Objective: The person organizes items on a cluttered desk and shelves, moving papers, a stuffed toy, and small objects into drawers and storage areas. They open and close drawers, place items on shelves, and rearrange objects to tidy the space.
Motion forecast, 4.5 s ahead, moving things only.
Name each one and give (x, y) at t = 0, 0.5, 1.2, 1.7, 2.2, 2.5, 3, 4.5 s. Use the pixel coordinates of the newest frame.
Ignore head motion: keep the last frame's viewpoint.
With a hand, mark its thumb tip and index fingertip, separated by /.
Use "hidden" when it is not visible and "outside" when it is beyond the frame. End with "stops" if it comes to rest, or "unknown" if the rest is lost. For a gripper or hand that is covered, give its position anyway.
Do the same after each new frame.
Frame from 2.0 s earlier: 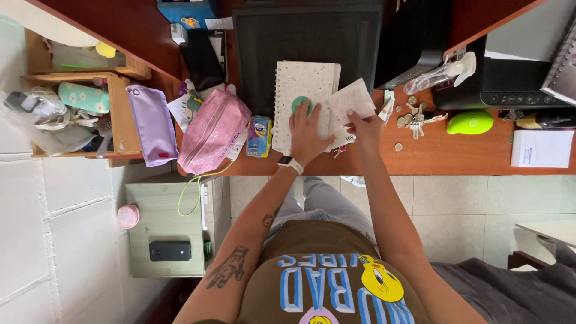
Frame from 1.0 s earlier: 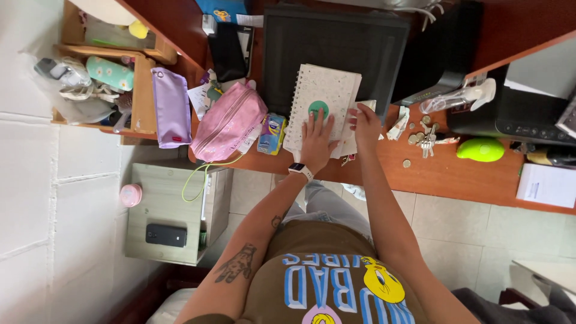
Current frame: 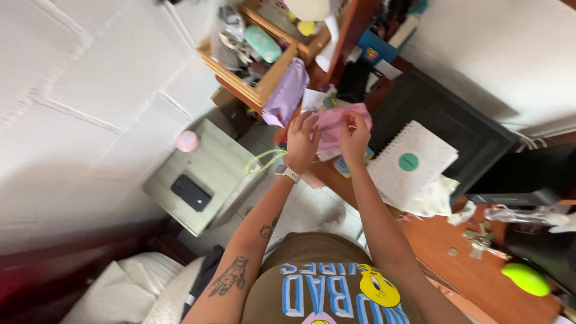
grey penguin plush toy: (311, 9) (311, 9) outside outside (295, 48) (301, 132) (396, 265) outside
left hand: (318, 127)/(319, 116) (244, 93)/(245, 85) (281, 12)/outside (286, 4)/outside (222, 37)/(229, 30) (246, 103)/(252, 86) (358, 269)/(377, 240) outside
right hand: (345, 122)/(343, 113) (288, 100)/(286, 86) outside/(343, 0) outside/(350, 3) (313, 91)/(331, 78) (310, 173)/(340, 151) (362, 286)/(390, 275) outside

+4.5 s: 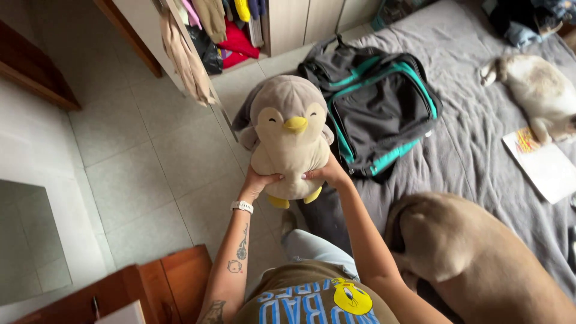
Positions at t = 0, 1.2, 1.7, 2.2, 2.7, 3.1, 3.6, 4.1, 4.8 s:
grey penguin plush toy: (288, 140) outside outside outside outside outside outside outside outside
left hand: (287, 179)/(267, 147) (307, 9)/outside outside outside outside outside outside outside outside
right hand: (297, 177)/(306, 137) (330, 37)/(348, 26) (353, 14)/(371, 4) outside outside outside outside outside outside

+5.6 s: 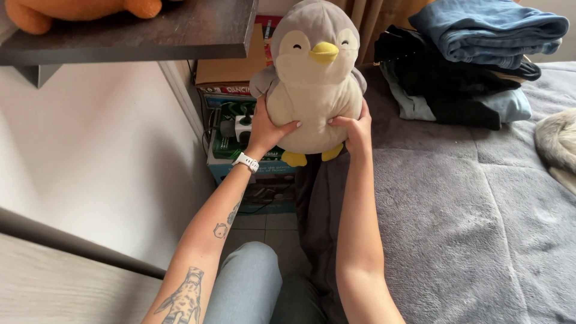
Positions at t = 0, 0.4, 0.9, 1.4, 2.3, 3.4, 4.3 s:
grey penguin plush toy: (313, 83) (339, 35) outside outside (271, 11) outside hidden
left hand: (302, 120)/(269, 91) (322, 92)/(289, 61) (394, 63)/(339, 42) (380, 34)/(335, 18) (284, 60)/(264, 65) (510, 70)/(479, 46) unknown
right hand: (325, 126)/(354, 91) (342, 99)/(375, 66) (420, 71)/(454, 31) (421, 24)/outside (275, 28)/(270, 16) (534, 70)/(551, 43) unknown

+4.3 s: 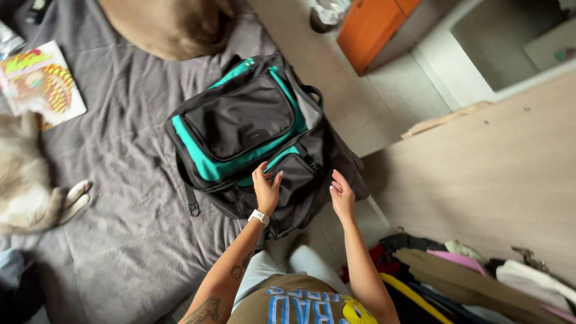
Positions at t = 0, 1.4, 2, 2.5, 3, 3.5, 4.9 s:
left hand: (283, 173)/(267, 162) (412, 71)/(394, 63) outside outside outside outside outside
right hand: (332, 187)/(335, 170) (440, 56)/(443, 34) outside outside outside outside outside

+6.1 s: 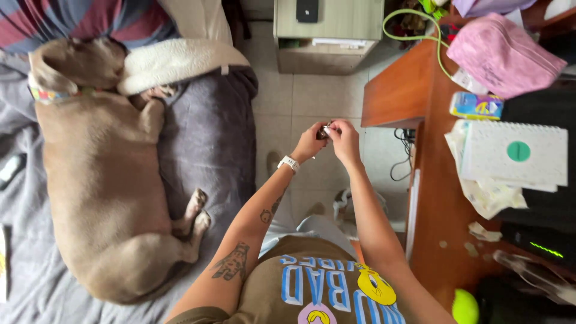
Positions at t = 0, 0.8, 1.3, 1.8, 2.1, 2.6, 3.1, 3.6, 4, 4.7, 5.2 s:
bunch of metal keys: (324, 131) (313, 57) (313, 44) (310, 43) (308, 42) (310, 43) (309, 43) hidden hidden hidden hidden
left hand: (327, 140)/(329, 124) (310, 66)/(306, 66) (310, 43)/(308, 39) (315, 48)/(308, 41) (311, 48)/(306, 42) (311, 47)/(308, 42) (311, 52)/(308, 46) (313, 55)/(312, 50) (339, 47)/(338, 47) (408, 46)/(407, 48) (447, 6)/outside
right hand: (326, 129)/(330, 128) (324, 56)/(324, 57) (319, 46)/(320, 46) (313, 50)/(317, 41) (310, 50)/(312, 35) (313, 56)/(313, 41) (311, 54)/(313, 41) (318, 57)/(317, 43) (344, 69)/(345, 52) (407, 81)/(418, 67) (458, 51)/(473, 42)

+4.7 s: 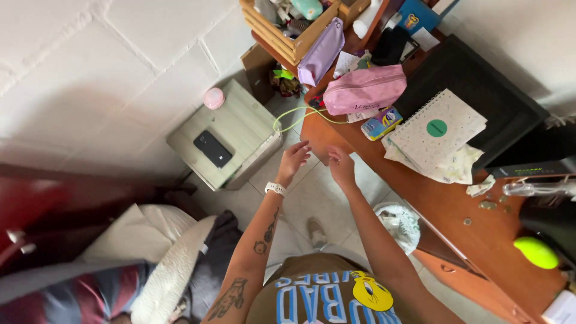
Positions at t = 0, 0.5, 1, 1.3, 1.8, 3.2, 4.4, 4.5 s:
lilac pencil case: (321, 52) (321, 52) (335, 44) (340, 41) (340, 33) (322, 36) outside outside
left hand: (308, 145)/(308, 141) (304, 92)/(298, 82) (324, 64)/(312, 53) (328, 66)/(327, 61) (328, 41)/(320, 37) (328, 34)/(328, 36) (320, 19)/(321, 19) (313, 13)/(315, 13)
right hand: (331, 159)/(327, 144) (342, 120)/(344, 106) (328, 65)/(342, 58) (323, 42)/(342, 55) (328, 41)/(352, 42) (316, 56)/(340, 44) outside outside

